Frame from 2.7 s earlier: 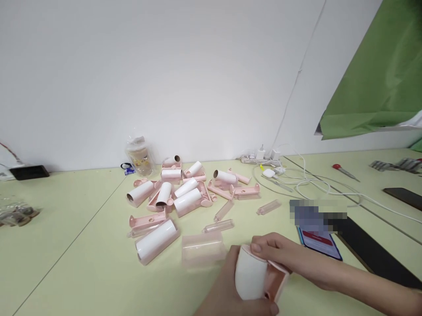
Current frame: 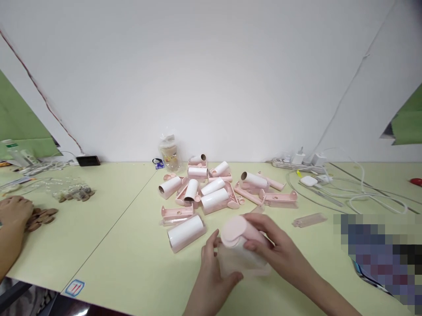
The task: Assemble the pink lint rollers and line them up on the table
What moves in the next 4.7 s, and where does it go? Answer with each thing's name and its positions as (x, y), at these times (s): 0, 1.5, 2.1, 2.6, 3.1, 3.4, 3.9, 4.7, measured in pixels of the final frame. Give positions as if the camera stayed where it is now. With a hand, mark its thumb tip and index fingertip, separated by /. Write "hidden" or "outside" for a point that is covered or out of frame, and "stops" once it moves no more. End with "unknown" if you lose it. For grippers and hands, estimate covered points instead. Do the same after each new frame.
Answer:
pink and white lint roller: (240, 243) (135, 274) (179, 226) stops
translucent roller cover: (228, 263) (141, 285) (183, 236) (180, 238) stops
white adhesive roll: (186, 233) (189, 234) (232, 235) (230, 230) (275, 234) (278, 232) (279, 235) (289, 237)
translucent roller cover: (189, 241) (190, 245) (234, 246) (225, 243) (258, 211) (244, 210) (258, 216) (240, 234)
left hand: (236, 269)/(216, 232) (132, 279)/(123, 261) (198, 246)/(185, 219) (222, 245)/(223, 223) (252, 224)/(274, 221) (234, 222)/(243, 201) (259, 234)/(274, 237) (236, 246)/(224, 216)
right hand: (243, 239)/(239, 220) (195, 242)/(187, 229) (258, 236)/(251, 226) (260, 223)/(251, 216) (269, 212)/(262, 217) (272, 213)/(261, 211) (266, 217)/(261, 217) (283, 219)/(271, 222)

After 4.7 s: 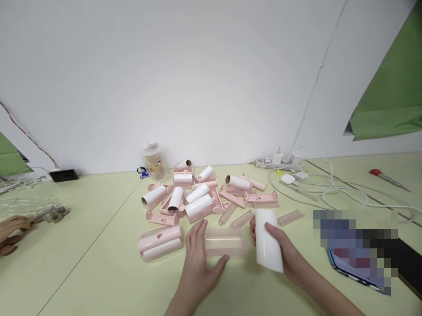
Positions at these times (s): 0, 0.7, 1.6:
white adhesive roll: (268, 240) (247, 278) (243, 277)
round pink end cap: hidden (281, 249) (253, 282)
left hand: (220, 255)/(207, 224) (262, 292)/(248, 260) (242, 280)/(252, 259)
right hand: (262, 222)/(253, 226) (265, 237)/(263, 229) (243, 289)/(232, 271)

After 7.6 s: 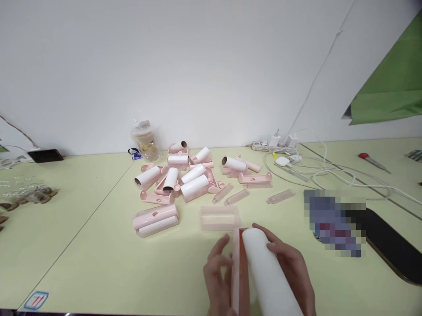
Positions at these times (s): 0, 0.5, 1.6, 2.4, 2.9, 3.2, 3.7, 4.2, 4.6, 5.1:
white adhesive roll: (268, 274) (245, 258) (248, 258) (235, 254) (229, 247) (233, 237) (221, 221) (223, 227) (222, 230) (168, 252)
translucent roller cover: (220, 218) (220, 218) (220, 218) (220, 218) (220, 218) (220, 218) (218, 229) (222, 234) (222, 237) (168, 259)
pink roller holder: (239, 270) (223, 259) (233, 257) (227, 253) (219, 255) (224, 248) (223, 211) (223, 218) (223, 220) (164, 243)
left hand: (241, 278)/(233, 259) (239, 245)/(238, 244) (227, 224)/(230, 237) (216, 226)/(220, 227) (195, 220)/(208, 218) (195, 206)/(209, 201) (219, 233)/(203, 193) (217, 237)/(207, 207) (215, 237)/(209, 204) (155, 258)/(149, 235)
right hand: (277, 269)/(266, 250) (238, 264)/(237, 236) (244, 225)/(239, 229) (224, 237)/(222, 225) (225, 255)/(230, 220) (227, 268)/(232, 216) (231, 219)/(223, 204) (235, 224)/(223, 212) (235, 228)/(222, 212) (181, 256)/(165, 227)

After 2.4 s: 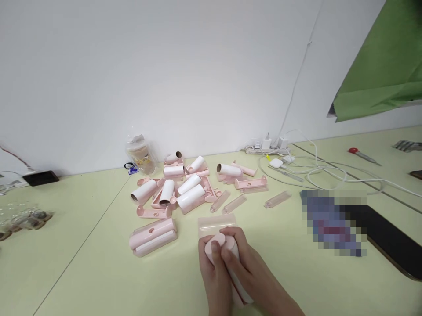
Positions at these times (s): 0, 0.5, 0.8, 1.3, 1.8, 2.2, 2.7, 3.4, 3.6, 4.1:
white adhesive roll: (235, 266) (228, 259) (230, 248) (219, 231) (221, 238) (221, 241) (167, 271) (155, 252) stops
translucent roller cover: (217, 226) (217, 226) (217, 226) (215, 241) (220, 246) (221, 249) (167, 279) (157, 257) stops
pink roller holder: (226, 266) (216, 270) (221, 261) (219, 221) (221, 229) (221, 230) (162, 261) (152, 241) stops
white adhesive roll: (191, 197) (191, 197) (191, 197) (191, 197) (191, 197) (191, 197) (191, 197) (189, 200) (188, 203) (219, 219)
translucent roller cover: (193, 206) (193, 206) (193, 206) (193, 206) (193, 206) (193, 206) (193, 206) (189, 209) (188, 212) (211, 232)
left hand: (213, 238)/(218, 239) (191, 234)/(204, 230) (189, 220)/(204, 212) (217, 245)/(199, 204) (216, 249)/(205, 218) (214, 249)/(206, 215) (154, 278)/(147, 254) (138, 259)/(112, 239) (140, 268)/(121, 248) (219, 234)/(200, 210)
right hand: (222, 249)/(220, 236) (224, 268)/(228, 229) (228, 282)/(228, 227) (228, 229)/(220, 214) (232, 234)/(220, 222) (233, 238)/(220, 222) (181, 274)/(163, 243) (188, 205)/(187, 194) (187, 208)/(185, 197) (220, 239)/(208, 211)

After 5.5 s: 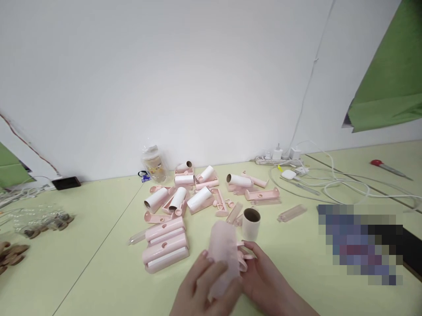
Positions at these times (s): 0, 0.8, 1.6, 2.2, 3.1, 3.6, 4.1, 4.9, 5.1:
white adhesive roll: (251, 224) (252, 229) (253, 226) (252, 225) (261, 238) (253, 231) (244, 222) (252, 228) (253, 228)
translucent roller cover: (224, 256) (217, 238) stops
pink roller holder: (262, 195) (262, 195) (262, 195) (262, 195) (262, 195) (262, 195) (266, 204) (278, 231) (279, 232)
pink heart-shaped ring handle: (245, 260) (268, 221) (280, 215) (293, 234) (307, 255) (278, 229) (263, 216) stops
round pink end cap: hidden (253, 214) (254, 217) (231, 224) hidden hidden hidden hidden hidden
round pink end cap: hidden hidden (274, 217) (275, 223) (270, 243) (241, 231) (233, 223) (269, 248) (270, 248)
left hand: (218, 281)/(238, 279) (255, 240)/(247, 212) (259, 231)/(257, 213) (238, 217)/(241, 216) (258, 238)/(253, 225) (229, 225)/(256, 226) (227, 218)/(251, 218) (273, 248)/(230, 207) (275, 252)/(232, 207)
right hand: (237, 239)/(239, 250) (255, 217)/(251, 211) (272, 213)/(272, 206) (279, 228)/(282, 223) (283, 245)/(282, 232) (261, 211)/(259, 206) unknown

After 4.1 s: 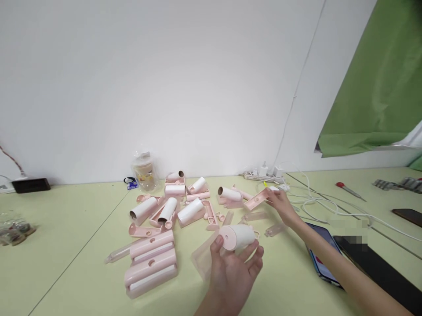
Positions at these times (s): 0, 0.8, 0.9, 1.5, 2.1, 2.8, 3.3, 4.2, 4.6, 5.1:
white adhesive roll: (238, 237) (246, 243) (247, 243) (250, 247) (239, 271) (245, 310) (251, 312) (261, 258) (235, 293) outside
translucent roller cover: (205, 257) (205, 257) (205, 257) (205, 257) (205, 257) (205, 257) (205, 257) (220, 260) (223, 309) outside
pink roller holder: (257, 218) (272, 244) (273, 245) (270, 247) (257, 270) (263, 308) (268, 303) (276, 248) (232, 279) (219, 303)
round pink end cap: (228, 238) (263, 264) (264, 264) (267, 274) hidden hidden hidden hidden hidden hidden
left hand: (222, 232)/(244, 232) (268, 263)/(223, 221) (270, 267)/(226, 221) (270, 278)/(229, 219) (255, 301)/(235, 240) outside/(245, 285) outside/(256, 288) outside/(225, 238) outside/(199, 261) outside/(201, 275)

